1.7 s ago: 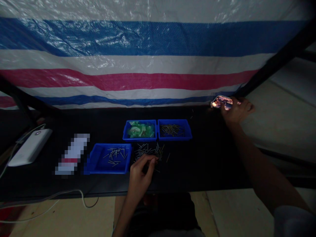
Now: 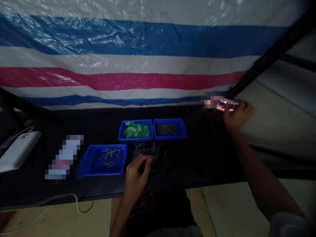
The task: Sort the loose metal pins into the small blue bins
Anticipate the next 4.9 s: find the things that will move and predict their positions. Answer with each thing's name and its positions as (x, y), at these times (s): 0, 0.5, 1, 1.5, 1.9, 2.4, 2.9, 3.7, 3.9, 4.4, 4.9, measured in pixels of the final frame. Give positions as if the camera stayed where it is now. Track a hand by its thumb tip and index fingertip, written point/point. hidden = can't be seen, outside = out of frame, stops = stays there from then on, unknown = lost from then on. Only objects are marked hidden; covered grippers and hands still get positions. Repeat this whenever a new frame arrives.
smartphone with lit screen: (223, 104) (224, 104) (222, 104) (218, 103) (217, 102) (217, 102) (217, 102) (217, 102) (217, 102) (221, 103) (221, 103)
right hand: (226, 107)/(238, 100) (226, 110)/(241, 101) (222, 106)/(235, 101) (216, 104)/(227, 99) (216, 102)/(227, 99) (216, 102)/(226, 99) (216, 102)/(225, 98) (217, 102)/(225, 99) (218, 103)/(226, 99) (226, 106)/(234, 99) (230, 104)/(233, 101)

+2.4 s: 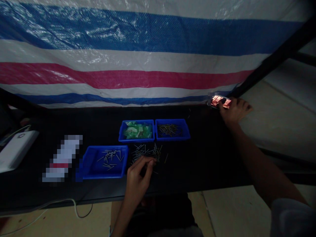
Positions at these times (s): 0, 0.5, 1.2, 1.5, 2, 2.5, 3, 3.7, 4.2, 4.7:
right hand: (220, 102)/(230, 99) (220, 103)/(229, 98) (220, 102)/(229, 99) (222, 103)/(230, 99) (230, 106)/(238, 99) (234, 104)/(237, 101) (233, 105)/(236, 100) (216, 107)/(223, 96) (213, 107)/(222, 96) (212, 105)/(222, 97)

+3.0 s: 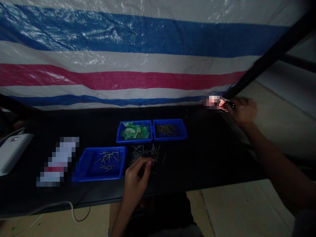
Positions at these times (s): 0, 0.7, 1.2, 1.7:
right hand: (228, 105)/(231, 100) (212, 107)/(219, 97) (209, 107)/(218, 96) (208, 105)/(218, 97)

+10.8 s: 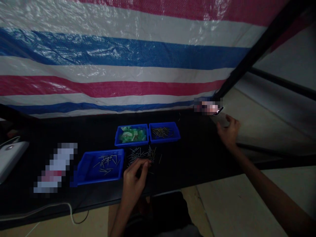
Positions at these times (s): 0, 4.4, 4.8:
right hand: (218, 122)/(225, 115) (171, 155)/(169, 149) (163, 158)/(160, 159)

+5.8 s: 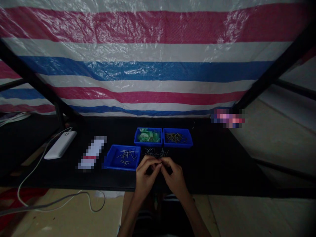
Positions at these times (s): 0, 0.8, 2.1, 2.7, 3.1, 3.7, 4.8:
thin metal pin: (161, 163) (163, 162) (163, 162) (163, 162) (171, 151) hidden hidden
left hand: (160, 165)/(161, 164) (161, 165)/(162, 164) (162, 165)/(162, 163) (161, 165)/(162, 164) (160, 163)/(159, 156) (159, 162)/(162, 165) (161, 163)/(164, 161)
right hand: (161, 165)/(159, 162) (161, 164)/(160, 161) (162, 165)/(160, 163) (162, 165)/(161, 163) (173, 153)/(172, 153) (170, 161)/(167, 156) (168, 164)/(166, 165)

